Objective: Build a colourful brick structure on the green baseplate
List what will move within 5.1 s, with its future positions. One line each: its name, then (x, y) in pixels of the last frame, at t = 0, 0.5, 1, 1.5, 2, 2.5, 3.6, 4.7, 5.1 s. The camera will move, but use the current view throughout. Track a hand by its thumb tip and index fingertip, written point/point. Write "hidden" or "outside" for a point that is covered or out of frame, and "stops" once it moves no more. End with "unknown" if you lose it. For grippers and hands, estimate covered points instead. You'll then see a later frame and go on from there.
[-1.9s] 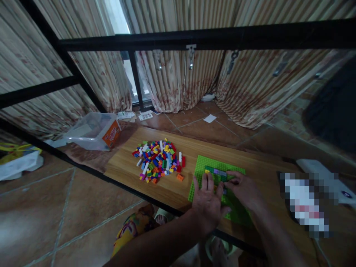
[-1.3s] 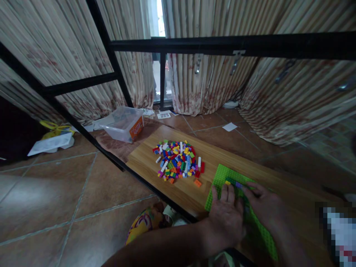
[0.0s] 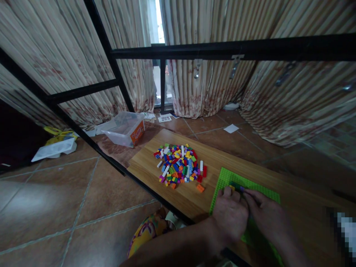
left hand: (244, 209)/(241, 205) (245, 208)/(242, 204) (245, 209)/(241, 205) (243, 211)/(241, 210) (216, 171)/(221, 171) (225, 178)/(229, 178) (228, 186)/(231, 190) (176, 189)/(175, 183) (192, 183)/(193, 183)
right hand: (246, 194)/(242, 193) (246, 195)/(243, 193) (247, 195)/(242, 193) (256, 195)/(250, 192) (289, 196)/(279, 191) (278, 195)/(270, 192) (250, 195)/(246, 192) (257, 195)/(250, 192) (272, 194)/(263, 191)

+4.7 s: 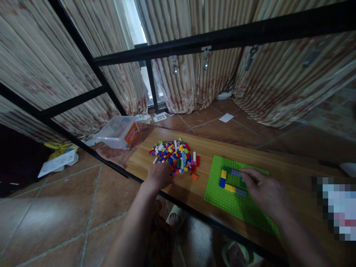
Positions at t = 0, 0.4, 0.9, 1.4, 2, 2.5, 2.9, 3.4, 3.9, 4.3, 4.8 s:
small orange brick: hidden hidden (243, 176) (254, 182) (248, 188) stops
left hand: (171, 181)/(171, 176) (185, 173)/(185, 173) (244, 177)/(239, 173) (236, 175)/(236, 172) (237, 182)/(243, 180) (239, 186)/(244, 181) (239, 185)/(245, 180) (240, 185)/(245, 181) (240, 187)/(245, 181) (240, 187)/(245, 182) (242, 191)/(246, 190)
right hand: (244, 175)/(240, 173) (256, 172)/(251, 171) (240, 181)/(235, 174) (254, 185)/(250, 185) (249, 191)/(245, 188) (249, 187)/(244, 188) stops

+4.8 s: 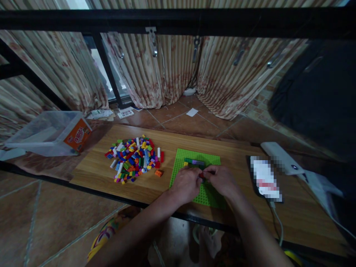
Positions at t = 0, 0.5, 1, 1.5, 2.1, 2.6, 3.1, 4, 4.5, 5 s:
left hand: (200, 180)/(203, 178) (197, 175)/(201, 174) (196, 173)/(200, 173) (196, 176)/(201, 172) (196, 178)/(201, 172) (195, 179)/(201, 171) (196, 177)/(201, 170) (203, 185)/(202, 173) (206, 188)/(203, 170) (203, 186)/(200, 170)
right hand: (205, 172)/(201, 175) (206, 174)/(204, 176) (208, 175)/(206, 178) (207, 175)/(205, 178) (203, 173)/(204, 177) (204, 174)/(205, 178) (203, 174)/(204, 178) (215, 164)/(213, 170) (202, 165)/(202, 165) (200, 164)/(202, 164)

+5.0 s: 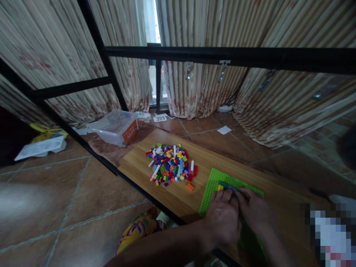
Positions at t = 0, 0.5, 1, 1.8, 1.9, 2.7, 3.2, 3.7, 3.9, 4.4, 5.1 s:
green brick: hidden hidden hidden hidden hidden hidden (213, 174) (234, 187) (237, 187) (238, 189) (222, 200)
left hand: (242, 219)/(238, 199) (235, 210)/(228, 187) (235, 216)/(228, 188) (172, 162)/(171, 160) (164, 166)/(164, 161) (173, 167)/(175, 164) (212, 178)/(217, 174) (230, 189)/(237, 188) (234, 189)/(241, 188) (220, 180)/(228, 178) (217, 196)/(212, 201)
right hand: (238, 192)/(237, 192) (237, 193)/(237, 193) (235, 194)/(234, 195) (235, 194)/(234, 194) (234, 193)/(234, 194) (236, 191)/(233, 192) (251, 183)/(245, 183) (250, 187)/(243, 186) (246, 189)/(238, 188) (241, 193)/(238, 188) (227, 205)/(224, 200)

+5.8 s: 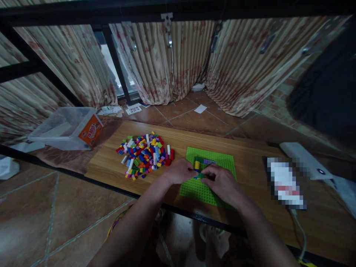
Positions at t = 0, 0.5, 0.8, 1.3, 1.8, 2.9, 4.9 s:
green brick: (199, 176) (204, 167) (206, 167) (202, 165) (192, 165) hidden hidden
left hand: (197, 174)/(191, 180) (194, 169)/(191, 178) (193, 169)/(193, 175) (177, 154)/(179, 157) (157, 155)/(155, 149) (190, 159)/(191, 157) (157, 148)/(160, 149)
right hand: (203, 179)/(200, 175) (208, 170)/(206, 168) (209, 168)/(208, 166) (204, 168)/(203, 165) (197, 168)/(196, 165) (188, 160)/(188, 165) (166, 173)/(166, 172)

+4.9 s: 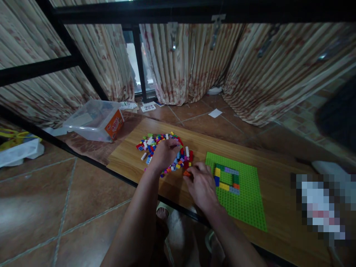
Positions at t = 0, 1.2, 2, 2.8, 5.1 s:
orange brick: (187, 174) (223, 171) hidden (226, 170) hidden
green brick: hidden hidden (194, 166) (194, 166) (205, 163)
left hand: (180, 148)/(182, 150) (212, 168)/(216, 167) (230, 189)/(225, 172) (232, 193)/(223, 172) unknown
right hand: (186, 176)/(185, 174) (226, 173)/(224, 168) (228, 169)/(233, 166) (234, 168)/(231, 168) (207, 166)/(205, 161)

